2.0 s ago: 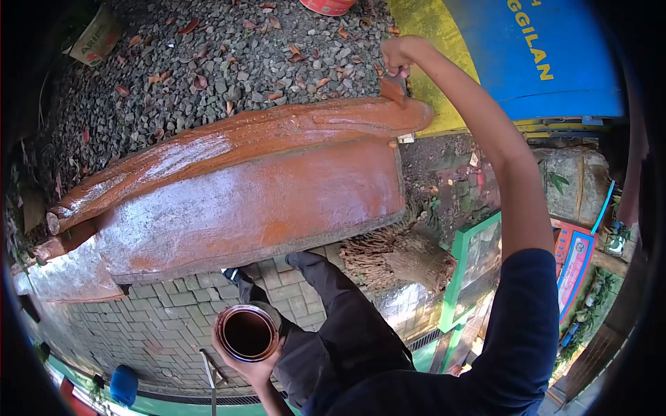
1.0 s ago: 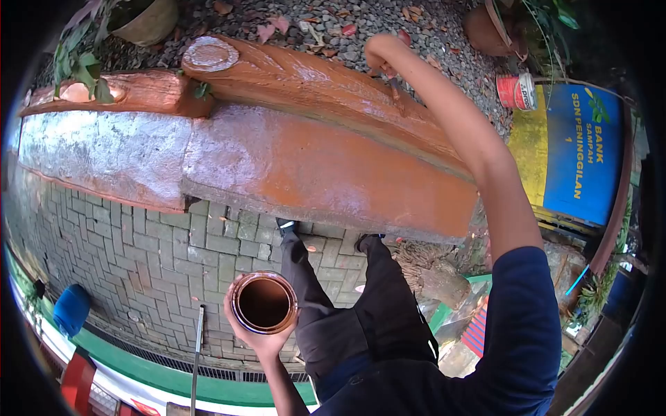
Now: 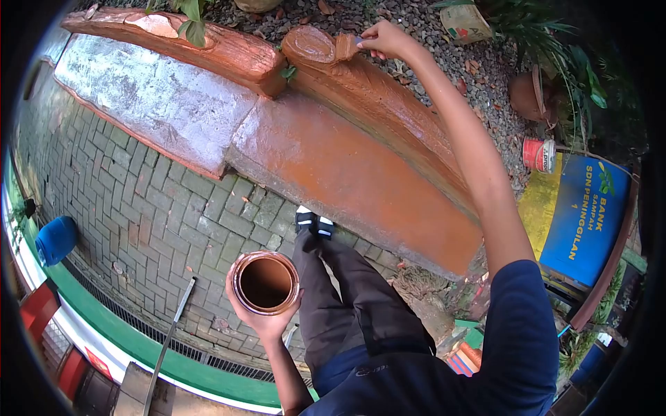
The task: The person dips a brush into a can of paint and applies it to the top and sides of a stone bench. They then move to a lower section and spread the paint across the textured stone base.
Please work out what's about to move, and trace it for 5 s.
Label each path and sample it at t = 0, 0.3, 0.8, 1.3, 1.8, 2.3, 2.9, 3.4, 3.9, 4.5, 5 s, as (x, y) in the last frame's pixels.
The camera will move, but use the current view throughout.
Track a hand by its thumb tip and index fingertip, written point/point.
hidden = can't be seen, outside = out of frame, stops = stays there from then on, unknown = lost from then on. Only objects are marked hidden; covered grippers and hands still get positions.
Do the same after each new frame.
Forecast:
open green can of brown paint: (265, 283) (287, 284) (380, 306) (443, 295) (444, 288) (453, 273) (416, 276) (211, 245) (147, 206) (159, 212) (158, 219)
paintbrush with blue handle: (352, 45) (372, 73) (464, 163) (504, 216) (510, 237) (516, 248) (493, 194) (329, 47) (350, 74) (359, 47) (417, 137)
left hand: (302, 292)/(232, 267) (322, 294)/(256, 269) (399, 311)/(359, 295) (447, 304)/(437, 282) (449, 297)/(439, 275) (461, 283)/(445, 259) (426, 293)/(401, 252) (257, 281)/(174, 202) (184, 236)/(124, 173) (194, 239)/(134, 182) unknown
right hand: (360, 45)/(361, 44) (401, 81)/(388, 71) (479, 179)/(469, 169) (511, 233)/(506, 220) (508, 255)/(510, 242) (510, 256)/(514, 251) (481, 192)/(485, 192) (320, 59)/(325, 58) (365, 106)/(354, 81) (389, 72)/(375, 51) (440, 159)/(424, 140)

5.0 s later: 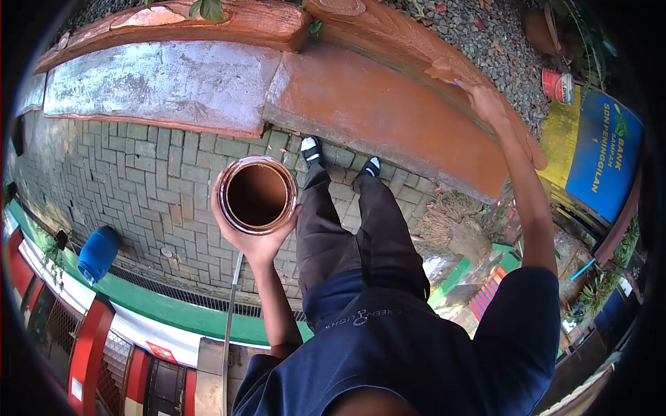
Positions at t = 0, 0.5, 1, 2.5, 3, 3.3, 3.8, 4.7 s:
open green can of brown paint: (255, 191) (255, 197) (333, 182) (479, 166) (474, 160) (471, 162) (468, 166) (322, 192)
paintbrush with blue handle: (450, 76) (379, 16) (475, 86) (557, 189) (542, 168) (543, 167) (543, 164) (485, 92)
right hand: (472, 95)/(456, 79) (412, 37)/(395, 18) (493, 112)/(480, 92) (550, 195)/(551, 194) (545, 176)/(545, 171) (542, 175)/(541, 168) (541, 169)/(539, 165) (479, 93)/(474, 95)

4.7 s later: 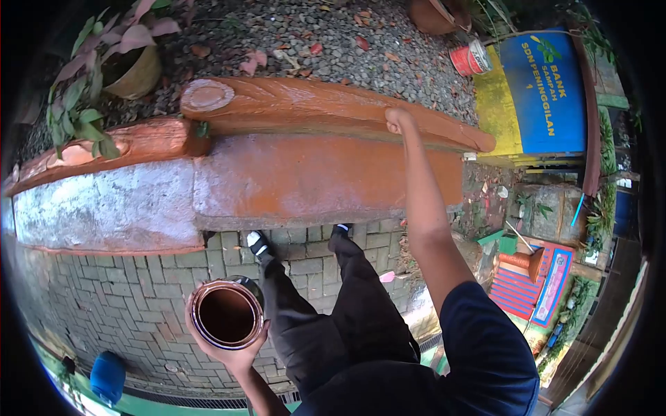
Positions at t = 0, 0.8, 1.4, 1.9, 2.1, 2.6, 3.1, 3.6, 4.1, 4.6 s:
open green can of brown paint: (228, 313) (146, 350) (166, 329) (194, 311) (243, 309) (375, 285) (446, 228) (454, 221) (443, 221) (440, 221)
paintbrush with blue handle: (392, 112) (185, 123) (210, 131) (219, 122) (259, 120) (414, 136) (492, 169) (468, 160) (453, 166) (450, 154)
left hand: (266, 323)/(188, 299) (178, 359)/(120, 342) (193, 334)/(141, 324) (221, 314)/(165, 308) unknown
right hand: (386, 117)/(382, 121) (208, 144)/(193, 124) (227, 149)/(228, 138) (235, 132)/(249, 132) (273, 133)/(286, 134) (422, 147)/(424, 153) (491, 173)/(490, 179) (470, 169)/(467, 172) (456, 177)/(455, 179) (451, 167)/(447, 169)

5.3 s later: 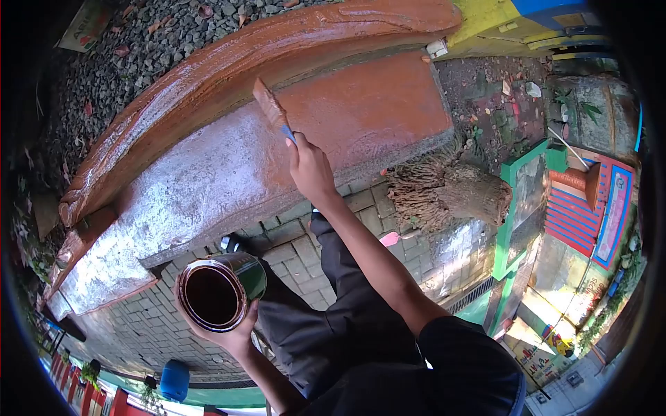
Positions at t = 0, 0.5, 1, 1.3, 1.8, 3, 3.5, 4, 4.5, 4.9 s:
open green can of brown paint: (220, 291) (172, 414) outside outside outside outside outside outside outside outside
paintbrush with blue handle: (277, 114) (458, 264) (379, 403) outside outside hidden outside outside outside outside
left hand: (254, 301)/(175, 284) outside/(137, 395) outside outside outside outside outside outside outside outside
right hand: (291, 143)/(296, 146) (464, 298)/(477, 283) (368, 411)/(377, 401) outside unknown

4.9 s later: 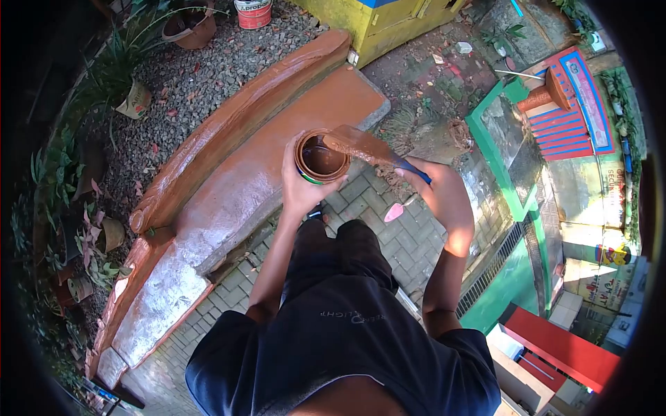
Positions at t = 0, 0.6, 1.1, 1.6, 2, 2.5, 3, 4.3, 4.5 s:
open green can of brown paint: (322, 158) (345, 70) (332, 111) (317, 119) (316, 124) (326, 124) (323, 129) (311, 107) (309, 110)
paintbrush with blue handle: (375, 153) (394, 60) (355, 66) (349, 71) (346, 78) (350, 73) (350, 68) (339, 80) (329, 78)
left hand: (344, 176)/(305, 134) (365, 80)/(325, 61) (347, 120)/(317, 104) (332, 127)/(303, 113) (331, 131)/(300, 119) (339, 130)/(313, 118) (336, 133)/(309, 124) (325, 112)/(299, 102) (323, 115)/(297, 105)
right hand: (402, 176)/(406, 169) (411, 73)/(409, 80) (355, 73)/(355, 71) (345, 77)/(345, 77) (344, 85)/(344, 84) (348, 79)/(346, 78) (348, 74)/(347, 73) (339, 88)/(339, 88) (329, 83)/(329, 81)

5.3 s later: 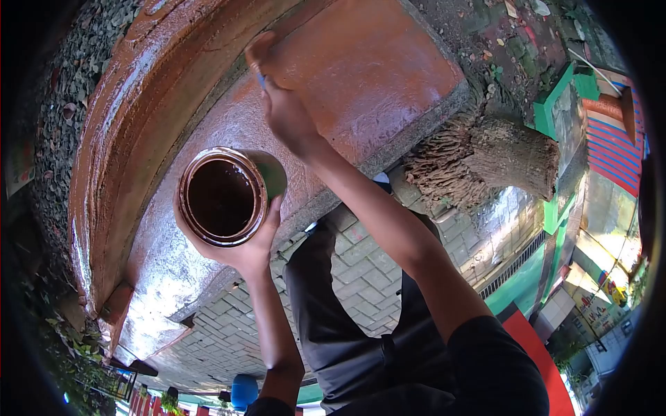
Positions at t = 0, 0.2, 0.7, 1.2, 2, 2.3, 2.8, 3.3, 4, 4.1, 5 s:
open green can of brown paint: (229, 194) (213, 205) (192, 270) (166, 320) (176, 287) (178, 280) (209, 249) (210, 239) (193, 208) (196, 213) (156, 267)
paintbrush with blue handle: (259, 60) (215, 116) (278, 69) (188, 157) (240, 100) (286, 55) (307, 34) (411, 10) outside outside (255, 72)
left hand: (277, 196)/(178, 190) (257, 202)/(163, 200) (230, 265)/(155, 273) (190, 322)/(137, 324) (194, 289)/(141, 295) (202, 285)/(134, 288) (232, 255)/(147, 263) (228, 248)/(126, 243) (230, 213)/(102, 217) (230, 216)/(103, 221) (179, 272)/(104, 288)
right hand: (267, 96)/(269, 82) (227, 147)/(226, 127) (300, 94)/(291, 73) (209, 184)/(202, 162) (256, 129)/(254, 101) (306, 94)/(301, 61) (318, 75)/(319, 45) (402, 37)/(410, 20) (376, 14)/(378, 5) (338, 20)/(340, 12) (272, 103)/(270, 83)

